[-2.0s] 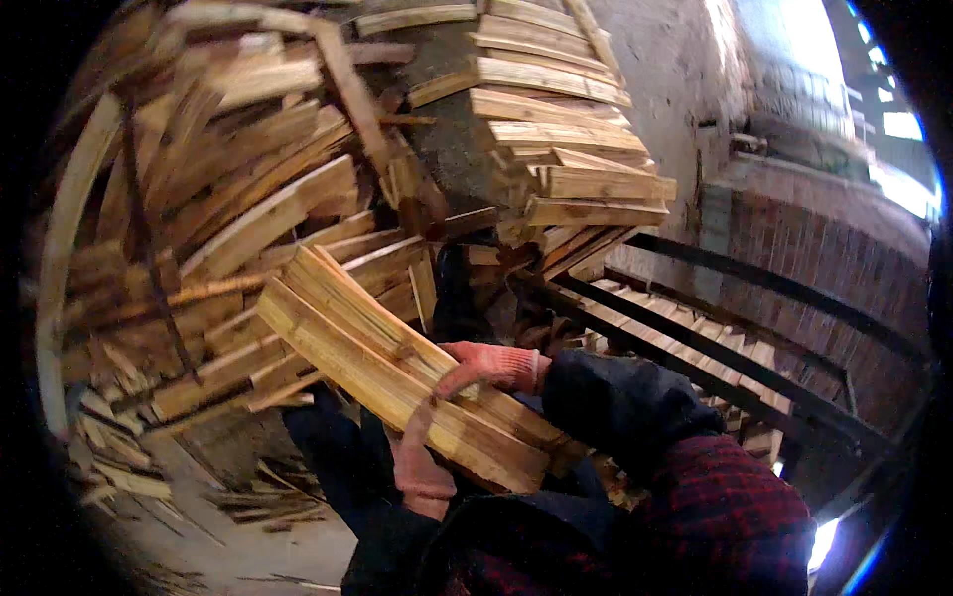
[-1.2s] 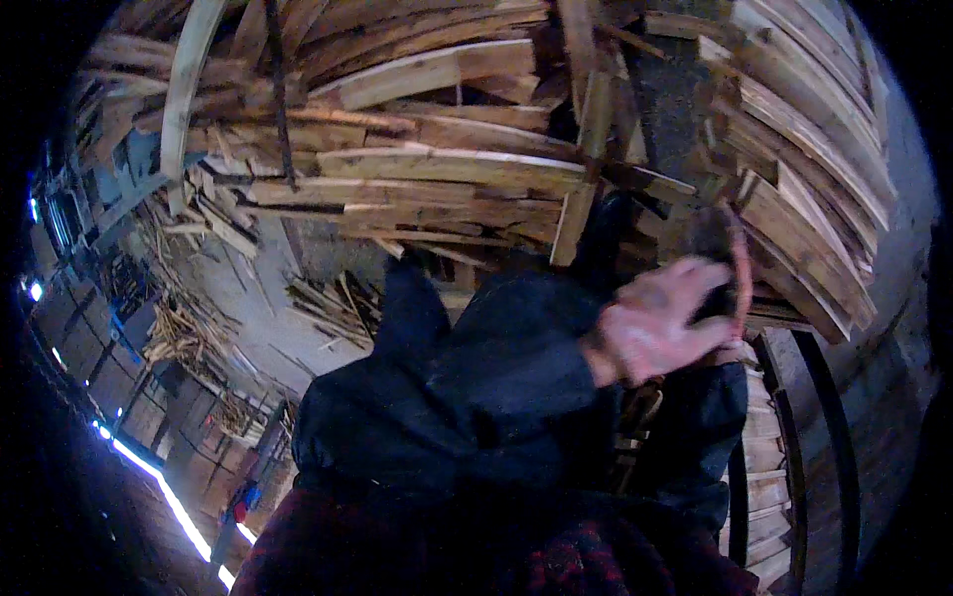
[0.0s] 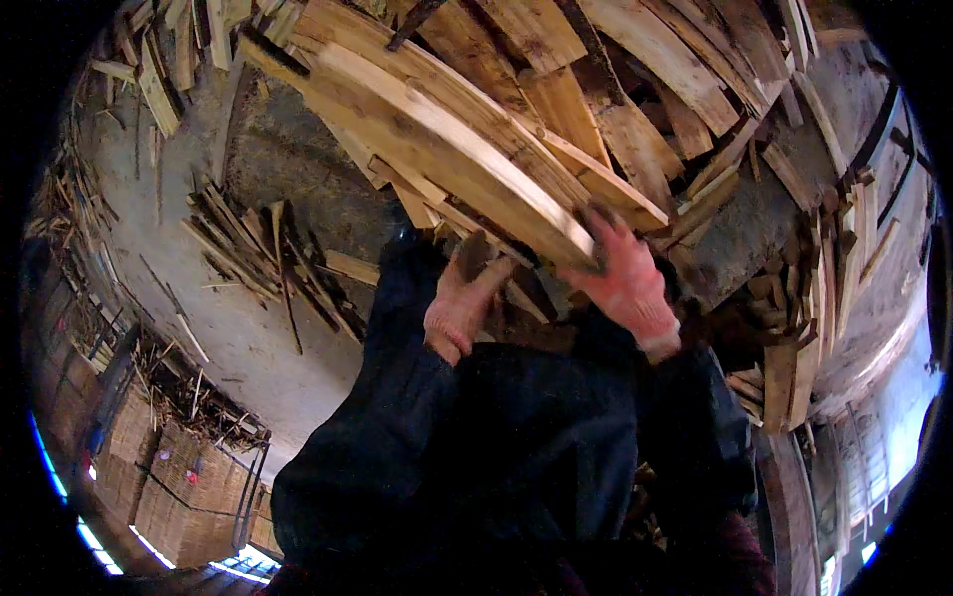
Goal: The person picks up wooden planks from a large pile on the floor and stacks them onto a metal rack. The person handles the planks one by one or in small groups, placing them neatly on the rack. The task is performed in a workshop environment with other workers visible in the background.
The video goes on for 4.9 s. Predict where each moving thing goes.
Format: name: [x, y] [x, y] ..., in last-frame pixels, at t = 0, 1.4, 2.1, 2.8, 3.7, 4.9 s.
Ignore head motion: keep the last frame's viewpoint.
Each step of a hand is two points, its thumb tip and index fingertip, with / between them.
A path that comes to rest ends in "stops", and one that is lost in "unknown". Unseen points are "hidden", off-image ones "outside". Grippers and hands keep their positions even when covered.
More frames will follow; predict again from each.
bundle of wooden planks: [462, 149] [516, 138] [512, 227] [532, 349] [868, 474] hidden
left hand: [503, 257]/[490, 238] [508, 221]/[507, 190] [489, 235]/[497, 223] [539, 320]/[581, 322] [831, 455]/[846, 409] [523, 324]/[507, 307]
right hand: [567, 270]/[593, 208] [589, 221]/[630, 183] [599, 266]/[580, 245] [569, 358]/[573, 314] [785, 416]/[791, 393] [623, 126]/[645, 108]

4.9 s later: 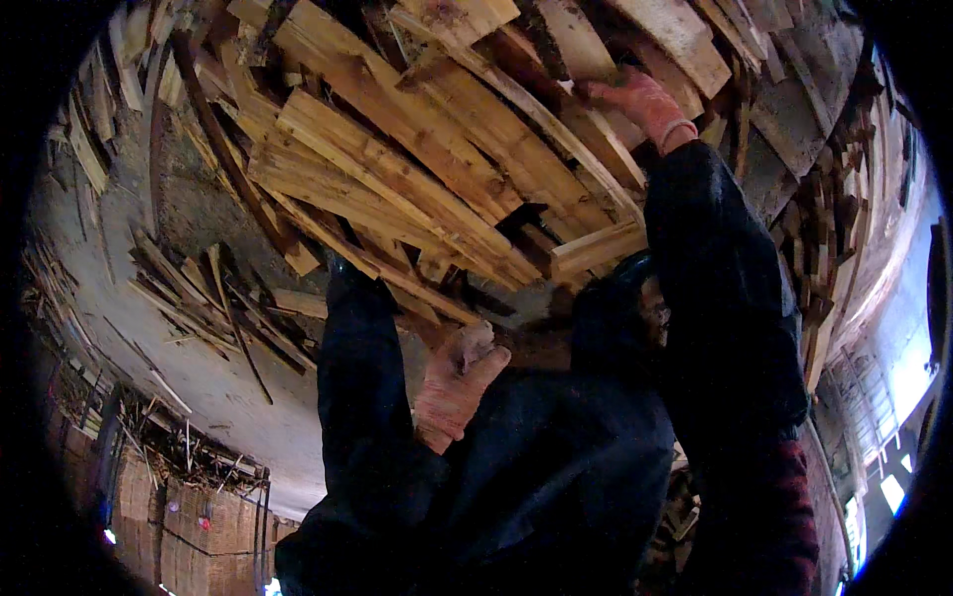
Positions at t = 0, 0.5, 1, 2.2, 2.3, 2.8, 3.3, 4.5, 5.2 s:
bundle of wooden planks: [573, 45] [489, 140] [423, 291] [387, 208] [380, 229] [286, 158] [292, 151] [414, 284] [858, 369]
left hand: [499, 364]/[477, 342] [501, 352]/[481, 331] [461, 361]/[457, 324] [420, 245]/[424, 230] [422, 270]/[426, 248] [284, 159]/[297, 155] [266, 163]/[281, 153] [367, 344]/[404, 305] [850, 450]/[831, 400]
right hand: [590, 98]/[612, 75] [645, 225]/[644, 184] [506, 452]/[526, 411] [524, 210]/[519, 169] [469, 271]/[470, 213] [354, 110]/[409, 43] [326, 166]/[374, 105] [450, 245]/[425, 251] [830, 409]/[826, 356]

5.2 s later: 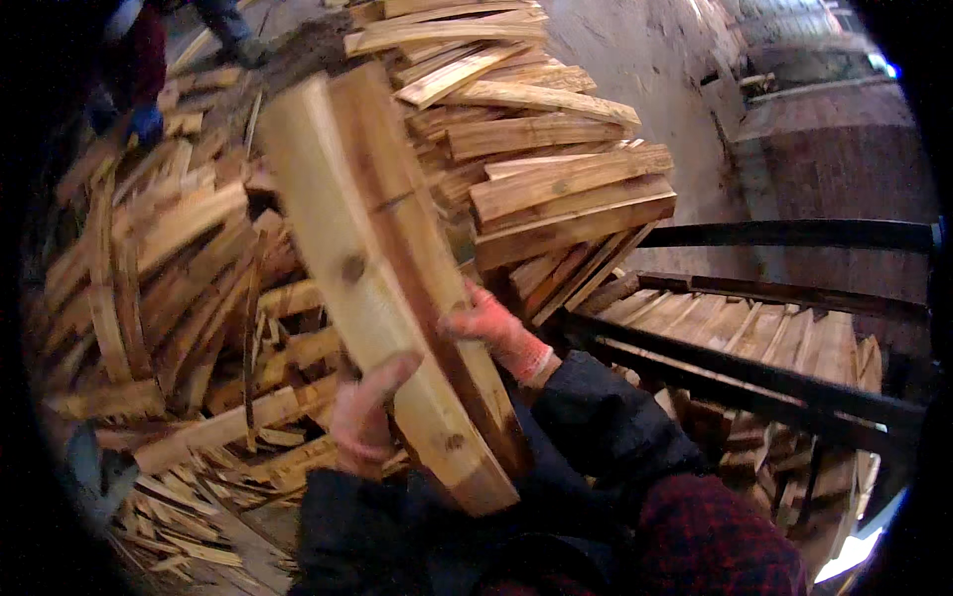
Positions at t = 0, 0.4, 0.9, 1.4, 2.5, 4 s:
bundle of wooden planks: [395, 291] [532, 145] hidden hidden hidden hidden
bundle of wooden planks: hidden hidden [333, 391] [300, 385] [328, 517] [331, 522]
thin strip of wood with bark: [247, 384] [247, 384] [247, 384] [247, 384] [300, 387] [343, 417]
left hand: [408, 360]/[407, 338] [558, 115]/[518, 77] [432, 480]/[429, 468] [386, 493]/[395, 489] [357, 499]/[360, 484] [352, 499]/[359, 491]
right hand: [444, 317]/[428, 285] [562, 111]/[539, 108] [402, 409]/[402, 379] [350, 387]/[333, 353] [326, 380]/[312, 370] [328, 462]/[299, 428]

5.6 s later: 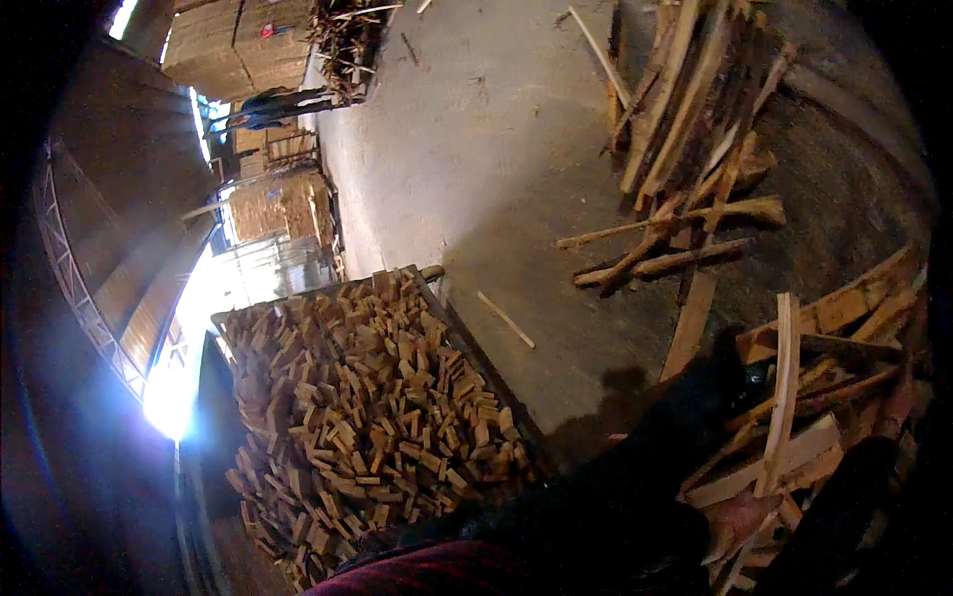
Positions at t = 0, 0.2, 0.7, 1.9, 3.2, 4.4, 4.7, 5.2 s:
bundle of wooden planks: [777, 425] [785, 414] [763, 405] [759, 382] [748, 372] [659, 498] [691, 472] outside
dark wooden stick: [841, 395] [841, 366] [822, 255] [848, 269] [848, 269] hidden hidden hidden
left hand: [771, 398]/[772, 390] [773, 387]/[775, 380] [766, 394]/[771, 385] [776, 459]/[770, 443] [777, 434]/[765, 422] [749, 565]/[747, 543] [729, 570]/[730, 544] outside
right hand: [882, 359]/[892, 336] [899, 351]/[905, 323] [863, 234]/[876, 186] [777, 471]/[783, 463] [780, 472]/[787, 467] [729, 591]/[736, 561] outside/[730, 569] outside

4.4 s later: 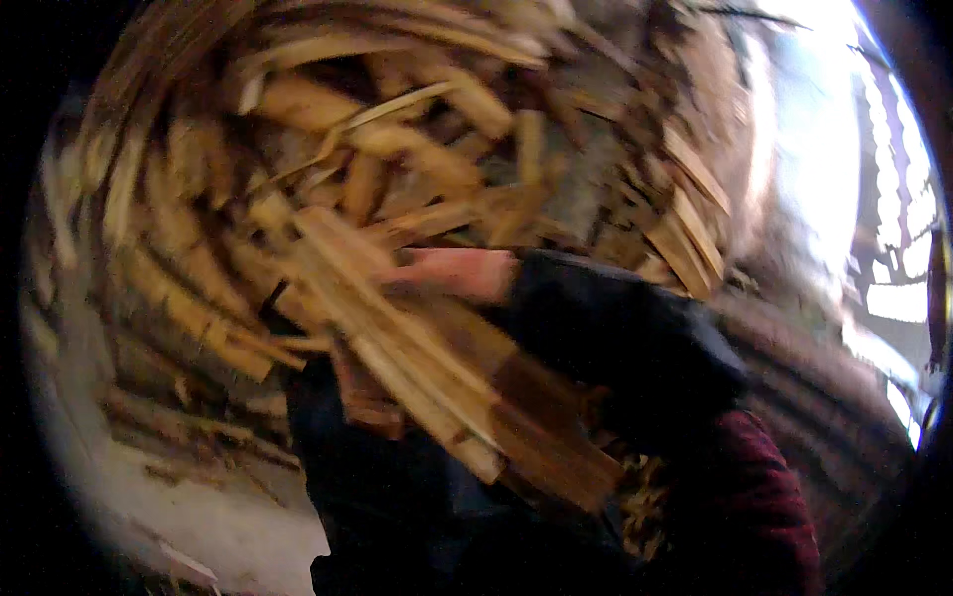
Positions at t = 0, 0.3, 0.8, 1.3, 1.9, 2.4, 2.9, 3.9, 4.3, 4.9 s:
bundle of wooden planks: [432, 358] [372, 362] [516, 192] [696, 222] [682, 247] stops
bundle of wooden planks: hidden [514, 216] [514, 216] [514, 216] [514, 216] [494, 242] [467, 266] [451, 240] [472, 403] [449, 407]
left hand: [312, 338]/[347, 303] [332, 357]/[359, 325] [647, 228]/[601, 214] [759, 243]/[751, 213] [466, 401]/[446, 391] [448, 394]/[438, 390] [420, 250]/[391, 211] [424, 272]/[397, 260] [462, 429]/[441, 425] [502, 481]/[486, 470]
right hand: [386, 293]/[382, 286] [391, 334]/[374, 308] [670, 279]/[625, 215] [730, 253]/[713, 239] [499, 371]/[493, 358] [478, 298]/[487, 289] [442, 309]/[443, 304] [447, 271]/[432, 263] [487, 419]/[459, 418] [500, 472]/[484, 428]

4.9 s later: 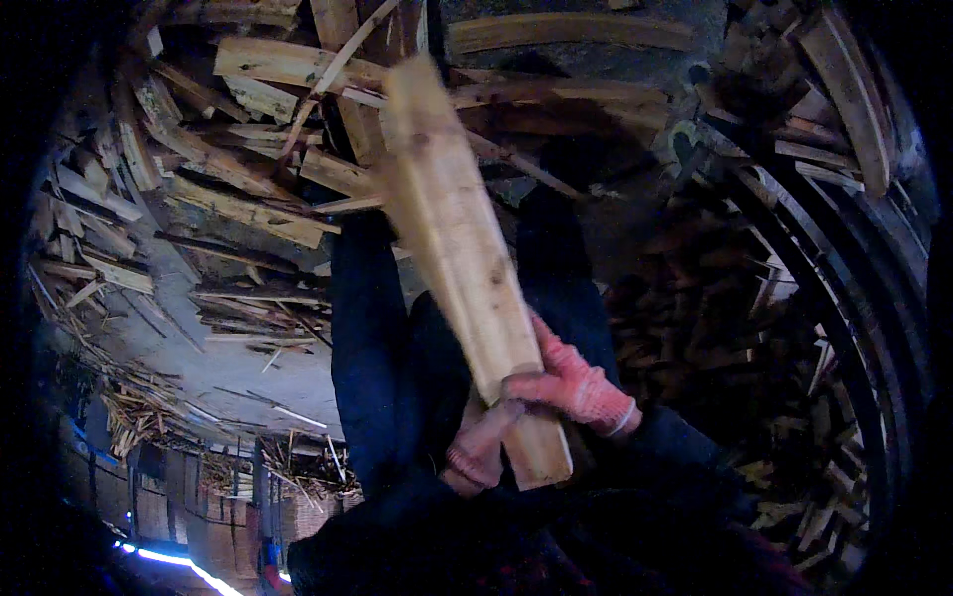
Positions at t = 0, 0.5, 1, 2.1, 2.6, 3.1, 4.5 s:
bundle of wooden planks: [469, 268] [422, 199] [411, 176] [903, 158] hidden hidden hidden
left hand: [519, 395]/[516, 367] [441, 293]/[463, 281] [458, 287]/[470, 280] [536, 395]/[471, 301] outside/[690, 491] unknown
right hand: [506, 386]/[515, 306] [507, 178]/[518, 142] [583, 120]/[569, 83] [645, 177]/[580, 118] [758, 307]/[760, 299] [841, 23]/outside unknown

